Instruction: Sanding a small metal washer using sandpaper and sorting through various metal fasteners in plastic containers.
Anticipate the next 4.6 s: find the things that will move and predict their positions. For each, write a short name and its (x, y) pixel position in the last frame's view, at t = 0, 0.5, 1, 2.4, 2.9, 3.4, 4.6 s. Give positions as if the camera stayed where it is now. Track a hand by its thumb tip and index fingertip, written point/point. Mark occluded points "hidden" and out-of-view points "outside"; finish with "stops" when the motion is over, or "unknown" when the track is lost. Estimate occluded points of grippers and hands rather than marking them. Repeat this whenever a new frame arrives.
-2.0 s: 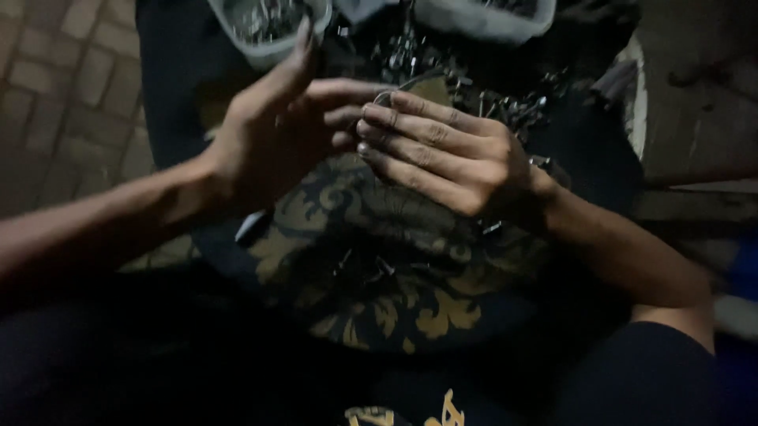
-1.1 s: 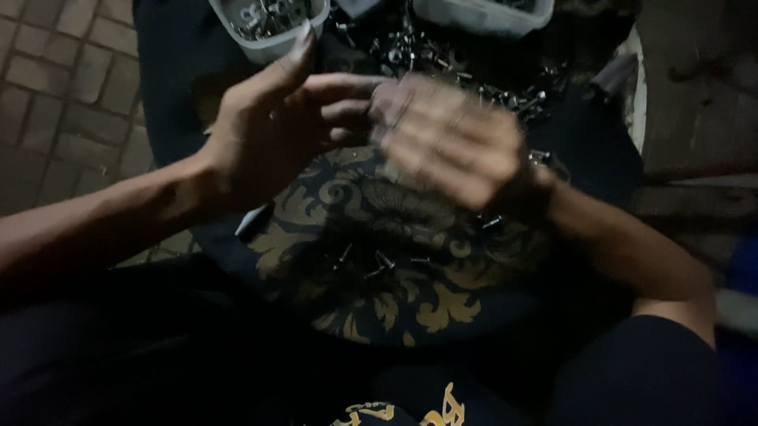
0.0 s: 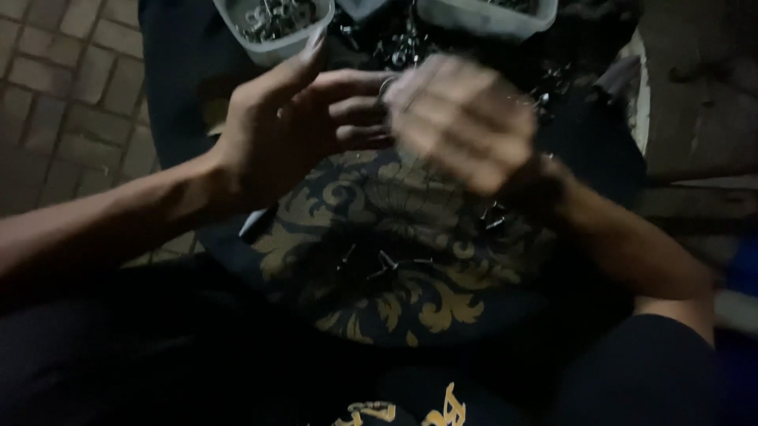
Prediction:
folded sandpaper piece: (408, 164) (409, 141) (415, 140) (434, 115) (443, 119) (434, 123) (441, 63)
left hand: (314, 50)/(405, 82) (343, 72)/(398, 86) (355, 85)/(401, 76) (362, 96)/(399, 82) (359, 105)/(395, 87) (361, 103)/(395, 91) (364, 94)/(404, 82)
right hand: (388, 119)/(388, 114) (399, 106)/(388, 106) (397, 106)/(397, 104) (396, 117)/(386, 123) (384, 143)/(373, 145) (379, 151)/(375, 150) (398, 102)/(390, 103)

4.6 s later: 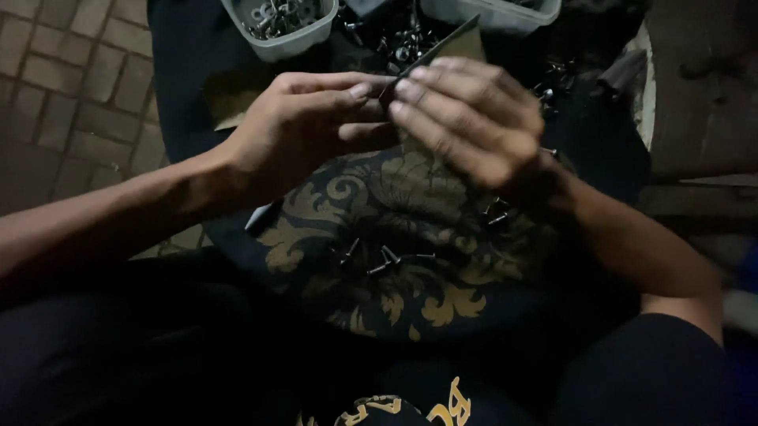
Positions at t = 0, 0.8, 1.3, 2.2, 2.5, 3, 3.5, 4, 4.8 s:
small metal washer: hidden hidden hidden (364, 102) (368, 116) (363, 130) (364, 132) (363, 133) (354, 144)
folded sandpaper piece: (441, 65) (401, 88) (414, 70) (437, 76) (422, 88) (405, 107) (396, 91) (396, 87) (382, 97)
left hand: (366, 95)/(406, 84) (360, 100)/(400, 79) (361, 103)/(402, 82) (346, 79)/(372, 85) (371, 107)/(370, 104) (342, 124)/(367, 104) (319, 151)/(344, 128) (323, 139)/(350, 126) (320, 138)/(342, 129)
right hand: (399, 103)/(391, 105) (387, 153)/(381, 122) (392, 108)/(389, 111) (433, 86)/(430, 60) (423, 98)/(410, 71) (401, 104)/(389, 96) (370, 126)/(364, 122) (370, 124)/(362, 122) (361, 141)/(356, 144)

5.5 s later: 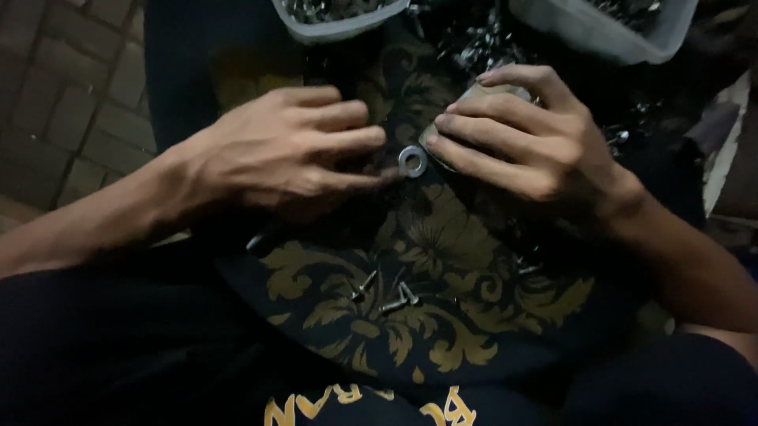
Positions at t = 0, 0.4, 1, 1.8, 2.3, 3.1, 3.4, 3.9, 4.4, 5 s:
small metal washer: (412, 161) (415, 151) (415, 150) (415, 151) (415, 152) (411, 143) stops
folded sandpaper piece: (474, 106) (466, 125) (476, 109) (476, 105) (481, 102) (453, 119) (467, 97) (470, 101) (458, 123) (478, 132)
left hand: (354, 193)/(396, 174) (355, 181)/(403, 152) (361, 175)/(407, 153) (358, 175)/(407, 151) (359, 181)/(403, 157) (354, 168)/(409, 142) (356, 173)/(404, 145) (358, 166)/(401, 141) (361, 168)/(408, 145) (359, 164)/(410, 129)
right hand: (435, 133)/(427, 134) (426, 170)/(415, 178) (427, 168)/(420, 164) (434, 175)/(425, 167) (448, 164)/(430, 157) (421, 186)/(405, 182) (434, 171)/(422, 157) (426, 165)/(415, 159) (424, 189)/(409, 182) (428, 161)/(433, 170)

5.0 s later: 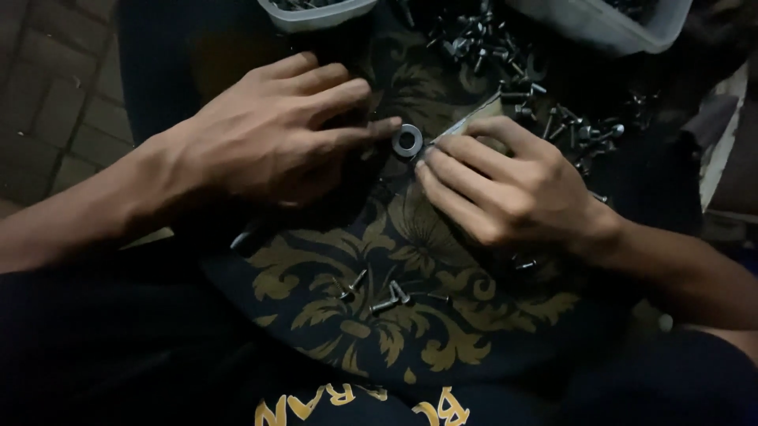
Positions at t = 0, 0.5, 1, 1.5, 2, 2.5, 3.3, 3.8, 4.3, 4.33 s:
small metal washer: (406, 140) (408, 127) (407, 117) (406, 120) (403, 119) (398, 116) (393, 113) hidden hidden hidden
folded sandpaper piece: (471, 124) (477, 96) (462, 84) (466, 74) (453, 85) (453, 75) (442, 68) (446, 76) (440, 67) (440, 70)
left hand: (350, 159)/(401, 122) (362, 156)/(402, 112) (361, 155)/(404, 116) (360, 160)/(399, 118) (355, 161)/(393, 112) (365, 148)/(378, 124) (368, 156)/(364, 129) (359, 158)/(372, 135) (367, 178)/(365, 150) (364, 175)/(366, 151)
right hand: (420, 155)/(425, 164) (431, 145)/(415, 148) (422, 161)/(409, 154) (424, 138)/(409, 131) (412, 160)/(406, 156) (411, 148)/(402, 143) (419, 153)/(390, 138) (405, 154)/(390, 142) (413, 142)/(389, 127) (409, 147)/(388, 135)

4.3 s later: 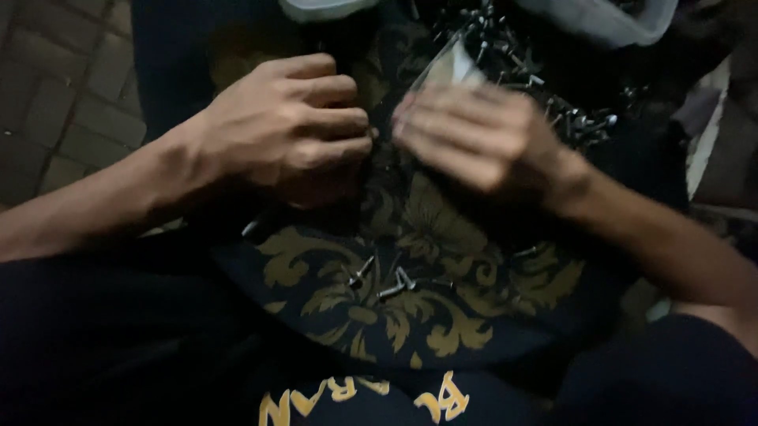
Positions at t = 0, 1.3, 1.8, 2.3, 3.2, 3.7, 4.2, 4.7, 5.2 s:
small metal washer: hidden (414, 104) (427, 100) (439, 103) (465, 108) (435, 121) (411, 131) (419, 130) (416, 139)
folded sandpaper piece: (450, 71) (455, 78) (515, 50) (422, 101) (409, 159) (403, 160) (397, 139) (409, 140) (409, 130)
left hand: (374, 170)/(376, 148) (369, 174)/(372, 147) (392, 134)/(405, 103) (420, 111)/(434, 92) (362, 196)/(394, 173) (363, 203)/(395, 187) (387, 145)/(392, 154) (379, 159)/(410, 166) (381, 148)/(393, 157)
right hand: (420, 143)/(399, 132) (423, 149)/(405, 138) (522, 129)/(500, 62) (488, 74)/(471, 53) (466, 121)/(475, 106) (445, 145)/(412, 145) (438, 149)/(421, 147) (435, 144)/(416, 136) (431, 150)/(413, 150)

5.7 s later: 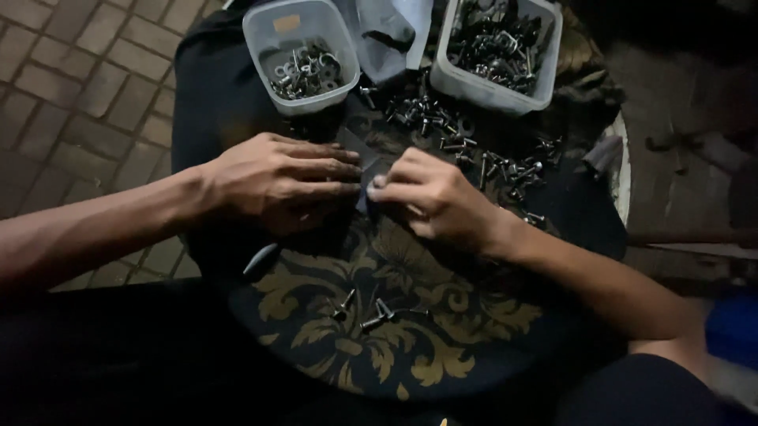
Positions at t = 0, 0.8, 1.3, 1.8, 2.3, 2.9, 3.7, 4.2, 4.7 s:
folded sandpaper piece: (365, 172) (367, 172) (367, 189) (366, 181) (364, 164) (368, 184) (396, 214) (369, 155) (376, 185)
large gray sandpaper sheet: (393, 30) (393, 30) (393, 30) (393, 30) (393, 30) (393, 30) (505, 160) (448, 208) (433, 208)
small dark yellowish sandpaper scrap: (392, 39) (392, 39) (392, 39) (392, 39) (392, 39) (392, 39) (434, 160) (400, 184) hidden
left hand: (330, 209)/(353, 194) (344, 208)/(344, 200) (342, 219)/(342, 207) (332, 226)/(348, 196) (343, 211)/(360, 201) (393, 144)/(402, 118) (378, 251)/(387, 251) (366, 222)/(382, 211) (351, 204)/(373, 165)
right hand: (383, 199)/(369, 198) (404, 217)/(369, 196) (400, 204)/(382, 185) (394, 178)/(386, 186) (383, 197)/(374, 190) (391, 213)/(393, 179) (478, 292)/(476, 281) (453, 197)/(454, 169) (422, 223)/(410, 189)

